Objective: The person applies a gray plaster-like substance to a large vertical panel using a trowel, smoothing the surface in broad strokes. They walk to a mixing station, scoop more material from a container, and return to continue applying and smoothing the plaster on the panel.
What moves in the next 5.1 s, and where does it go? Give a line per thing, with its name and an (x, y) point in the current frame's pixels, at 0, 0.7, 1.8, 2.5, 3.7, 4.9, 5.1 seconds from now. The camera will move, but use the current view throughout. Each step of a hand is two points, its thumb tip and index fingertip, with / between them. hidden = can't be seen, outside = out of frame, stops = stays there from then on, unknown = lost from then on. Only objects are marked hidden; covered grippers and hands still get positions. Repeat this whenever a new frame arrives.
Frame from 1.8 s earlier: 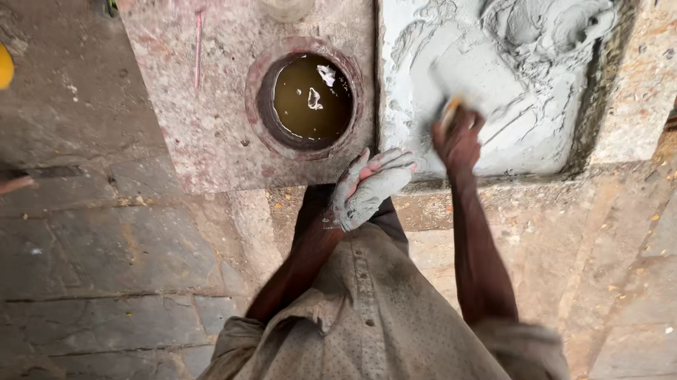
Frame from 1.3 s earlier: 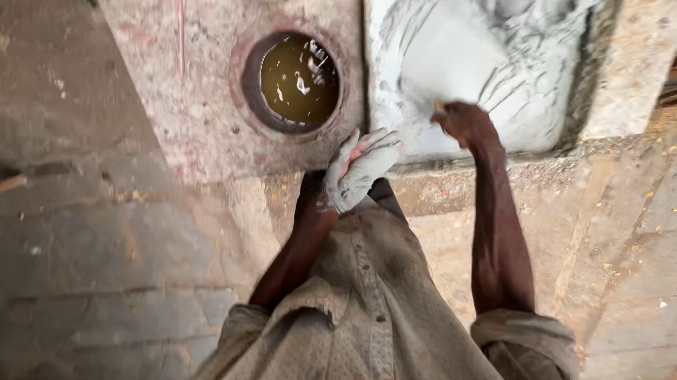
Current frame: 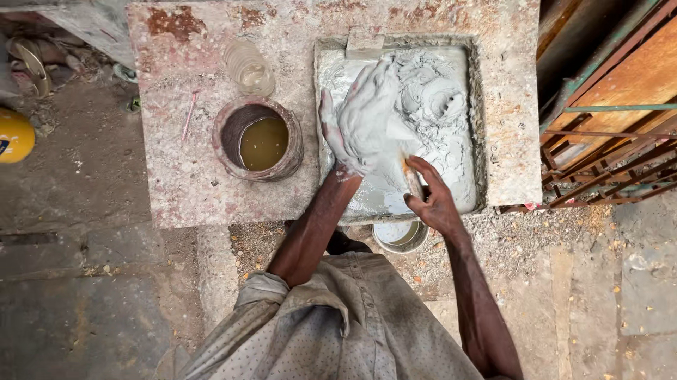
wide metal putty scraper: (407, 169) (442, 269) outside outside outside outside outside
left hand: (322, 93)/(369, 68) (373, 153)/(430, 185) outside outside outside outside outside
right hand: (407, 202)/(408, 162) (440, 293)/(436, 276) outside outside outside outside outside

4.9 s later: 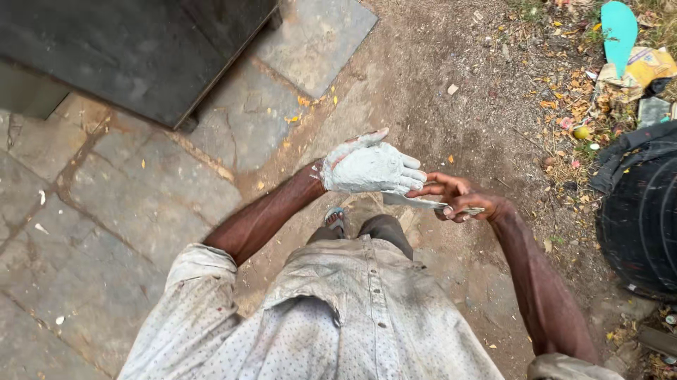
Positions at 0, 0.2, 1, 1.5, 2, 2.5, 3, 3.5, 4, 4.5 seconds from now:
wide metal putty scraper: (434, 204) (439, 136) outside outside outside outside outside outside outside outside
left hand: (387, 127)/(419, 166) (404, 42)/(430, 85) outside outside outside outside outside outside outside outside
right hand: (452, 211)/(420, 180) (453, 139)/(427, 117) outside outside outside outside outside outside outside outside

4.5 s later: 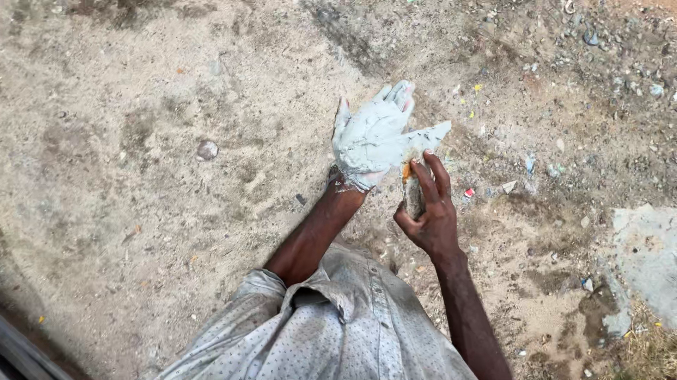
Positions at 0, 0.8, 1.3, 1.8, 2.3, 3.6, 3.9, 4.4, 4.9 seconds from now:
wide metal putty scraper: (410, 160) outside outside outside outside outside outside outside outside
left hand: (339, 97)/(395, 81) outside outside outside outside outside outside outside outside
right hand: (402, 211)/(414, 165) outside outside outside outside outside outside outside outside

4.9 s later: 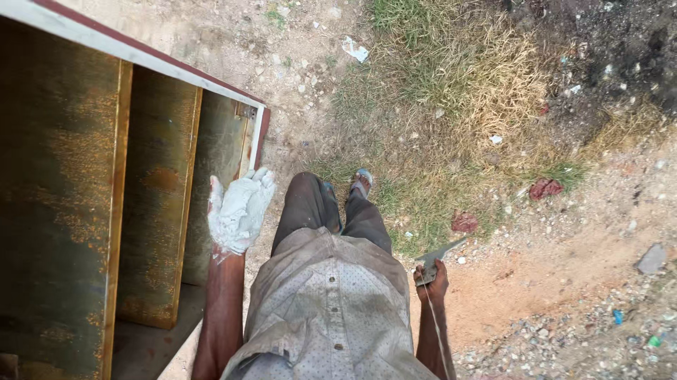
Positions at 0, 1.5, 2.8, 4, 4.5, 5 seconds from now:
wide metal putty scraper: (429, 262) outside hidden hidden hidden hidden
left hand: (210, 182)/(256, 172) outside outside outside outside outside
right hand: (439, 254)/(432, 254) outside unknown

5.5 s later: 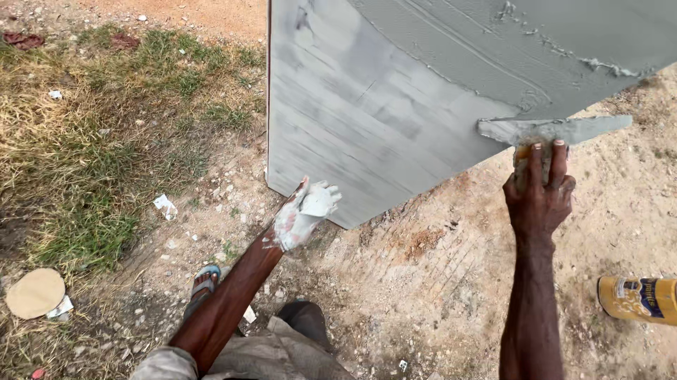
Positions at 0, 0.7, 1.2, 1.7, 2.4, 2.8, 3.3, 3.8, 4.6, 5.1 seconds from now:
wide metal putty scraper: (542, 139) (291, 232) outside outside (459, 79) (539, 140) (481, 181) (320, 231) (257, 215) (294, 208)
left hand: (303, 180)/(325, 185) (267, 160)/(284, 162) (220, 212)/(239, 210) (223, 242)/(235, 236) (253, 230)/(269, 228) (283, 243)/(294, 233) (312, 186)/(337, 187) (306, 157)/(334, 167) (243, 177)/(273, 171) (252, 144)/(278, 155)
right hand: (516, 179)/(536, 157) (306, 246)/(294, 228) (372, 49)/outside (365, 20)/outside (466, 123)/(459, 100) (530, 174)/(532, 155) (458, 208)/(478, 187) (338, 242)/(323, 223) (250, 250)/(257, 208) (283, 230)/(297, 199)

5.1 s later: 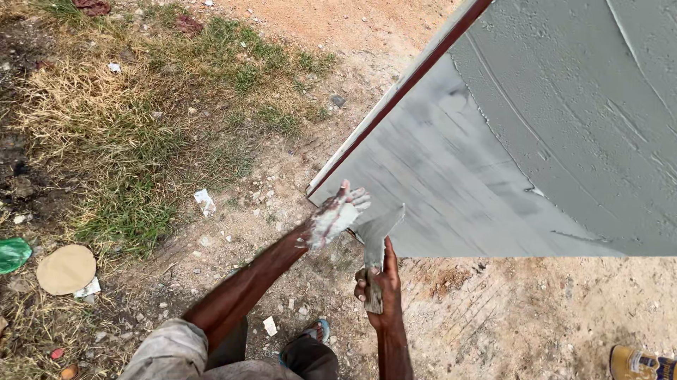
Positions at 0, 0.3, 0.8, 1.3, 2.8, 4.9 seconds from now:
wide metal putty scraper: (374, 251) (360, 261) (491, 77) (481, 68) (521, 272) (385, 285)
left hand: (339, 177)/(363, 192) (343, 168)/(356, 180) (286, 250)/(302, 255) (275, 258)/(291, 262) (415, 232)/(428, 243) unknown
right hand: (362, 275)/(376, 240) (374, 280)/(366, 256) (504, 129)/(495, 96) (505, 122)/(493, 89) (497, 291)/(533, 271) (408, 320)/(389, 298)

